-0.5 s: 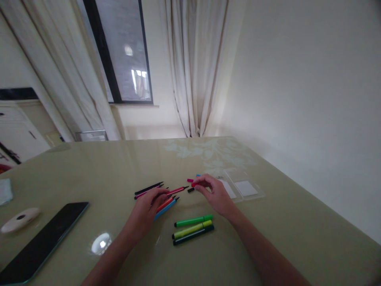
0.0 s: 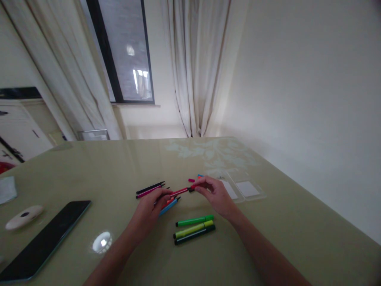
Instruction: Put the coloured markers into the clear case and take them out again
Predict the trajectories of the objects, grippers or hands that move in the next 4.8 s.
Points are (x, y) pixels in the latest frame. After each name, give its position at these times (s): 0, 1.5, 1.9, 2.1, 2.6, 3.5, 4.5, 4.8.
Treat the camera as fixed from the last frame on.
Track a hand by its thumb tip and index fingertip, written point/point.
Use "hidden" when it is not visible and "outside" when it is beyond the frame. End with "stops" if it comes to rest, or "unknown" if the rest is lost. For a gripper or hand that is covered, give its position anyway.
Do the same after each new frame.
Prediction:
red marker: (179, 191) (192, 219) stops
dark blue marker: (158, 199) (158, 199) (158, 199) (159, 198) (163, 191) (185, 197) (187, 215) (187, 215)
red marker cap: (193, 188) (206, 213) stops
dark blue marker cap: hidden (200, 190) (196, 188) (194, 188) (193, 188) (191, 194) (199, 208) (199, 208)
left hand: (170, 194)/(173, 195) (157, 194)/(159, 195) (150, 195)/(152, 198) (151, 194)/(153, 195) (157, 193)/(159, 193) (175, 201)/(179, 198) (165, 205)/(164, 203) (150, 193)/(151, 195)
right hand: (194, 188)/(193, 186) (201, 191)/(200, 190) (198, 190)/(196, 189) (197, 189)/(194, 188) (195, 189)/(192, 187) (192, 194)/(190, 192) (200, 188)/(202, 190) (200, 188)/(202, 190)

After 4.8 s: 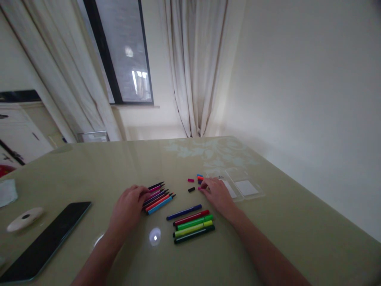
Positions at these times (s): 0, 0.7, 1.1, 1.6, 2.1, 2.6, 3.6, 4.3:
pinkish purple marker: (155, 195) (175, 193) (179, 195) (179, 199) (188, 211) (183, 213) stops
black marker: (155, 186) (155, 186) (155, 186) (155, 186) (155, 186) (151, 188) (176, 190) (177, 188)
pinkish purple marker cap: (201, 188) (193, 185) (190, 191) (188, 197) (196, 209) stops
left hand: (149, 193)/(151, 195) (169, 195)/(171, 195) (171, 197)/(174, 197) (174, 198)/(176, 199) (182, 210)/(184, 213) (138, 191)/(140, 189) (164, 190)/(166, 187) (166, 190)/(166, 186)
right hand: (199, 188)/(201, 190) (194, 186)/(192, 185) (190, 191)/(189, 190) (186, 195)/(186, 195) (196, 186)/(191, 184) (195, 192)/(192, 191) (192, 187)/(188, 185) (192, 187)/(190, 185)

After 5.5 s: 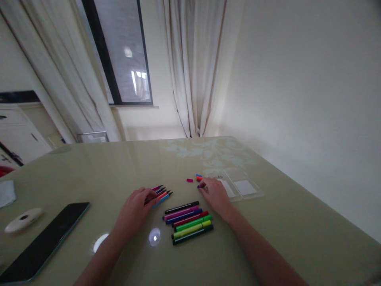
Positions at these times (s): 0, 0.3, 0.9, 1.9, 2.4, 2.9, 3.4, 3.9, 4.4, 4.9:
dark purple marker: (159, 191) (154, 195) (171, 190) (176, 195) (185, 207) (175, 209) stops
brown marker: (160, 195) (160, 195) (160, 195) (160, 195) (160, 195) (160, 195) (153, 196) (158, 192) (170, 195) (179, 195)
dark purple marker cap: (200, 187) (200, 186) (191, 184) (187, 195) (191, 206) (191, 205) (191, 205) hidden hidden hidden
brown marker cap: (200, 181) (200, 181) (200, 181) (200, 181) (200, 181) (197, 187) (194, 185) (188, 188) (187, 189) (188, 192)
left hand: (156, 196)/(155, 198) (145, 195)/(146, 198) (164, 193)/(168, 192) (172, 199)/(176, 197) (177, 206)/(180, 209) (149, 193)/(151, 196) (147, 195)/(149, 200) (153, 194)/(156, 195) (165, 196)/(169, 196) (171, 198)/(175, 197)
right hand: (202, 187)/(199, 188) (202, 188)/(198, 188) (192, 187)/(189, 183) (187, 194)/(185, 193) (201, 183)/(196, 180) (200, 188)/(198, 187) (195, 188)/(193, 187) (190, 189)/(188, 188) (189, 190)/(186, 188) (188, 193)/(186, 191)

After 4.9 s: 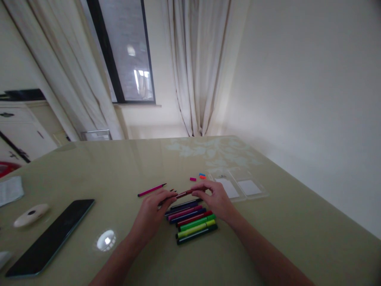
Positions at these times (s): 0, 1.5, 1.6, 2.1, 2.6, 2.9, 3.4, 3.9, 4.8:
brown marker: (184, 194) (186, 209) (186, 209) (186, 209) (186, 209) (186, 209) hidden hidden hidden
magenta marker: (152, 190) (169, 185) (175, 189) (180, 190) (184, 192) (186, 203) (187, 207) stops
orange marker: (161, 197) (161, 197) (161, 197) (161, 197) (161, 197) (161, 197) (156, 193) (159, 189) (181, 194)
brown marker cap: (192, 191) (199, 203) (199, 203) hidden hidden hidden hidden hidden hidden
magenta marker cap: (193, 180) (196, 184) (195, 183) (191, 187) (194, 190) (197, 195) (200, 199) (200, 199) hidden
orange marker cap: (203, 178) (203, 178) (203, 178) (203, 178) (203, 178) (203, 178) (202, 178) (205, 185) (191, 192)
left hand: (175, 197)/(178, 196) (161, 188)/(162, 189) (167, 190)/(168, 191) (171, 192)/(172, 192) (175, 195)/(176, 195) (161, 191)/(161, 191) (153, 194)/(153, 195) (159, 190)/(157, 191) (175, 196)/(174, 197)
right hand: (192, 192)/(190, 191) (198, 184)/(194, 184) (198, 184)/(194, 183) (194, 187)/(191, 186) (194, 189)/(193, 188) (199, 193)/(198, 194) (206, 183)/(201, 178) (206, 185)/(202, 185) (191, 193)/(190, 191)

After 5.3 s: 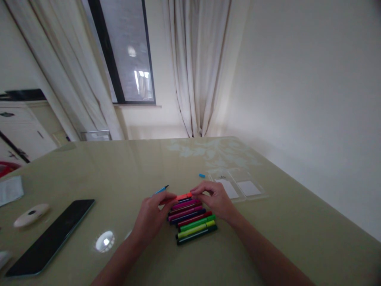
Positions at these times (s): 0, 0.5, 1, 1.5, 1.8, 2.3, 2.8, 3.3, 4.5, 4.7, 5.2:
lime yellow marker: (196, 230) (196, 230) (196, 230) (196, 230) (196, 230) (196, 230) (196, 230) (196, 230) (196, 229) (197, 228) (208, 219)
bright green marker: (197, 223) (197, 223) (197, 223) (197, 223) (197, 223) (197, 223) (197, 223) (197, 223) (198, 222) (198, 222) (207, 215)
dark blue marker: (188, 217) (188, 217) (188, 217) (188, 217) (188, 217) (188, 217) (188, 217) (188, 217) (195, 213) (197, 212) hidden
pinkish purple marker: (185, 213) (185, 213) (185, 213) (185, 213) (185, 213) (185, 213) (185, 213) (185, 213) (196, 209) (196, 209) hidden
orange marker: (184, 196) (183, 206) (183, 206) (183, 206) (183, 206) (183, 206) (183, 206) (183, 206) (189, 203) (189, 202) hidden
light blue marker: (161, 191) (165, 188) (166, 189) (175, 192) (179, 193) (183, 193) (183, 194) (184, 198) (188, 197) (189, 196) (178, 201)
orange marker cap: (190, 195) (195, 200) (195, 200) hidden hidden hidden hidden hidden hidden hidden hidden
light blue marker cap: (202, 176) (202, 175) (201, 184) (192, 187) (189, 189) (190, 191) (190, 193) hidden hidden hidden hidden
left hand: (176, 199)/(177, 199) (167, 195)/(168, 193) (163, 192)/(162, 192) (170, 195)/(170, 195) (174, 196)/(174, 196) (175, 196)/(178, 195) (175, 197)/(180, 196) (177, 198)/(181, 196) (190, 203)/(185, 187) (192, 207)/(185, 188) (219, 225)/(199, 189)
right hand: (192, 194)/(193, 195) (204, 184)/(199, 177) (203, 187)/(199, 184) (195, 188)/(189, 185) (192, 190)/(188, 188) (194, 191)/(191, 189) (194, 193)/(191, 191) (193, 194)/(189, 193) (192, 191)/(187, 188) (193, 190)/(188, 188) (216, 177)/(212, 171)

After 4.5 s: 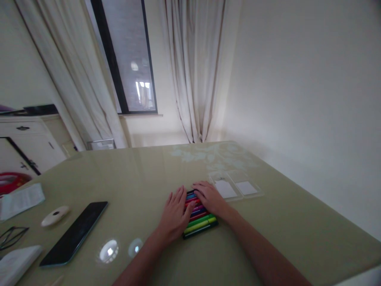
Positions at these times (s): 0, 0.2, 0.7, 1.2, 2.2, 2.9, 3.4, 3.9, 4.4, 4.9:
dark green marker: (201, 230) (200, 229) hidden hidden hidden (187, 193) (196, 189) (196, 187) (201, 192) (195, 202)
lime yellow marker: (199, 226) (200, 225) (209, 217) (199, 209) hidden (169, 201) stops
bright green marker: (201, 220) (201, 219) (209, 213) (197, 205) (172, 189) (167, 198) stops
red marker: (198, 216) (199, 215) hidden hidden hidden (165, 198) stops
dark blue marker: (198, 212) (199, 211) hidden hidden hidden (160, 201) stops
pinkish purple marker: (198, 208) (198, 208) hidden hidden hidden (158, 200) stops
orange marker: (192, 203) (192, 202) hidden hidden hidden (152, 195) stops
light blue marker: (191, 196) (192, 196) (183, 200) (173, 197) (143, 201) (147, 195) stops
clear plastic case: (235, 187) (235, 187) (237, 188) (235, 188) (216, 193) (216, 200) stops
left hand: (193, 203)/(187, 189) (195, 207)/(188, 190) (220, 222)/(200, 190) (207, 209)/(189, 187) (176, 187)/(166, 182) (188, 190)/(187, 192) (194, 198)/(195, 195) (197, 201)/(195, 194) (196, 219)/(193, 193) (197, 222)/(197, 194)
right hand: (195, 192)/(189, 189) (195, 191)/(191, 190) (216, 179)/(212, 174) (230, 179)/(228, 179) (211, 186)/(210, 183) (195, 187)/(195, 193) (197, 185)/(195, 185) (197, 185)/(195, 184) (199, 185)/(196, 186) (193, 194)/(194, 190)

